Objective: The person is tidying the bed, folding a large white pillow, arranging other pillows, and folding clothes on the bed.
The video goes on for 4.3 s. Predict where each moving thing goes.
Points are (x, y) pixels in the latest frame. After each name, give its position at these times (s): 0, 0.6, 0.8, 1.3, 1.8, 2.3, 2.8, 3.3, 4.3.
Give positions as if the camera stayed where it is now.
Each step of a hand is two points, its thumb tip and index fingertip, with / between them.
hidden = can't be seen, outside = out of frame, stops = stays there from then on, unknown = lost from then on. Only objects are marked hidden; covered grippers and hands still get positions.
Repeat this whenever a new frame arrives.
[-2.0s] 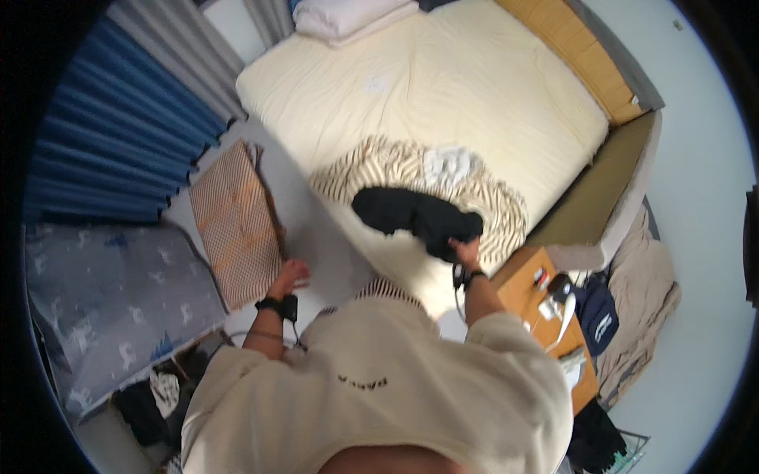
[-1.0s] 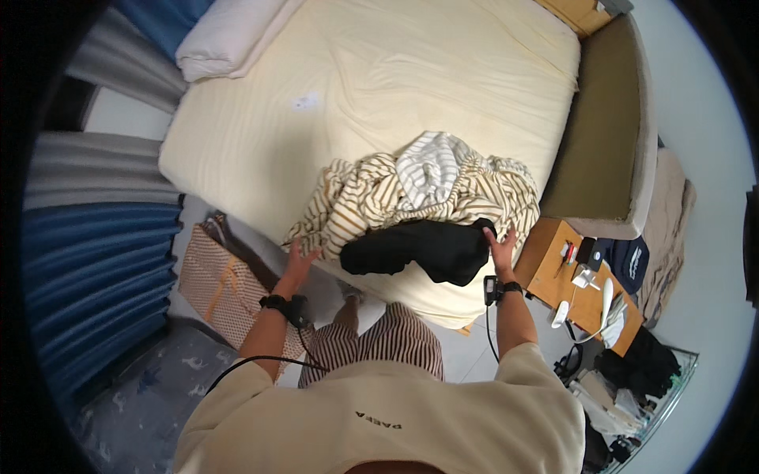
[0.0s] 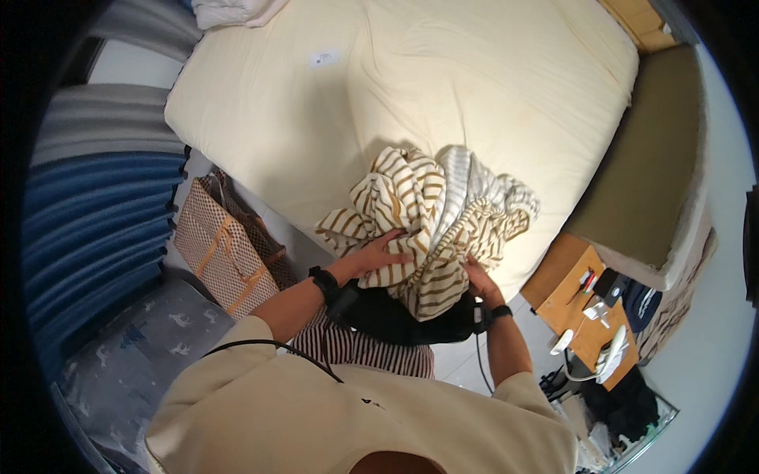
white and tan striped sheet: (427, 225) (406, 196) (418, 208) (451, 245) (446, 247) (454, 257) (463, 271) (465, 258) (417, 210)
left hand: (408, 255)/(399, 230) (397, 295)/(393, 241) (398, 305)/(396, 249) (379, 337)/(419, 288) (387, 303)/(449, 276) (406, 283)/(456, 279) (408, 285)/(458, 294) (410, 287)/(463, 291) (339, 239)/(355, 218)
right hand: (454, 260)/(449, 253) (461, 249)/(462, 227) (466, 261)/(469, 236) (461, 314)/(478, 289) (437, 310)/(450, 293) (424, 306)/(441, 301) (427, 317)/(443, 312) (435, 315)/(453, 310) (438, 233)/(460, 214)

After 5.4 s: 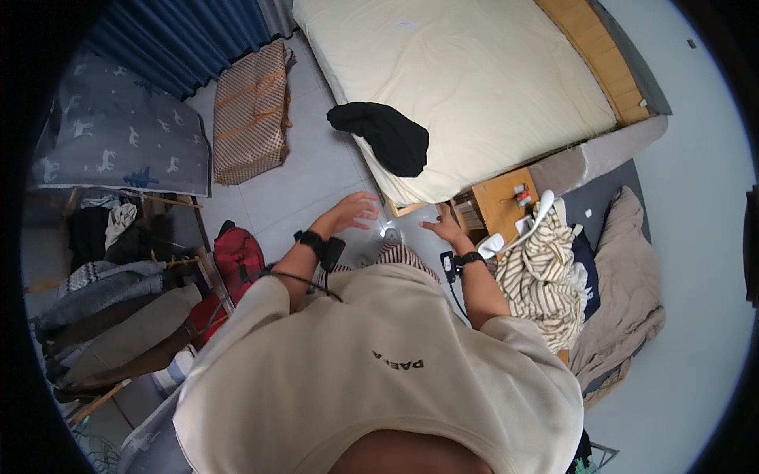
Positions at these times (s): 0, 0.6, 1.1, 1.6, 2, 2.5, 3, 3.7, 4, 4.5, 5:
black garment: (385, 134) (377, 126) (369, 143) (398, 217) (446, 317) (567, 350) (555, 320) (556, 307) stops
cream fitted bed sheet: (457, 77) (457, 77) (457, 77) (457, 77) (457, 77) (457, 77) (457, 77) (457, 77) (457, 77) (457, 77) (428, 90)
left hand: (371, 210)/(375, 203) (326, 216)/(328, 214) (345, 195)/(347, 195) (349, 195)/(354, 193) (387, 227)/(391, 227) (423, 237)/(424, 237) (414, 242)/(416, 239) (403, 234)/(403, 231) (376, 224)/(379, 220) (369, 172)/(361, 170) (374, 172)/(368, 176)
right hand: (417, 224)/(438, 201) (399, 159)/(421, 158) (394, 185)/(392, 180) (419, 245)/(421, 238) (478, 348)/(482, 348) (593, 383)/(588, 390) (553, 309)/(559, 310) (542, 284)/(544, 282) (453, 242)/(456, 244) (400, 208)/(411, 199) (393, 200)/(395, 201)

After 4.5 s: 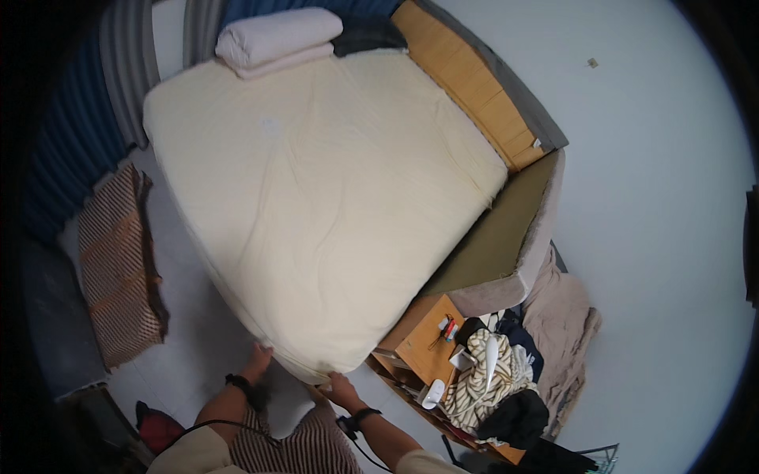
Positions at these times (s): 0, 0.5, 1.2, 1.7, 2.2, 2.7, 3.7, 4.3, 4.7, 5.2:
cream fitted bed sheet: (326, 184) (314, 225) (309, 226) (314, 233) (314, 239) (321, 239) (324, 250) (299, 198) (302, 158) (302, 158)
left hand: (273, 347)/(262, 343) (278, 347)/(273, 352) (278, 369)/(277, 371) (244, 324)/(242, 325) (242, 307)/(241, 312) (237, 311)/(237, 313) (234, 317)/(235, 321) (211, 378)/(212, 379) (150, 363)/(152, 364) (120, 248)/(123, 254)
right hand: (323, 389)/(331, 372) (311, 374)/(313, 373) (315, 400)/(317, 399) (304, 391)/(310, 380) (304, 369)/(309, 369) (305, 376)/(309, 375) (342, 385)/(344, 390) (318, 379)/(322, 383) (274, 332)/(275, 334) (248, 270)/(249, 275)

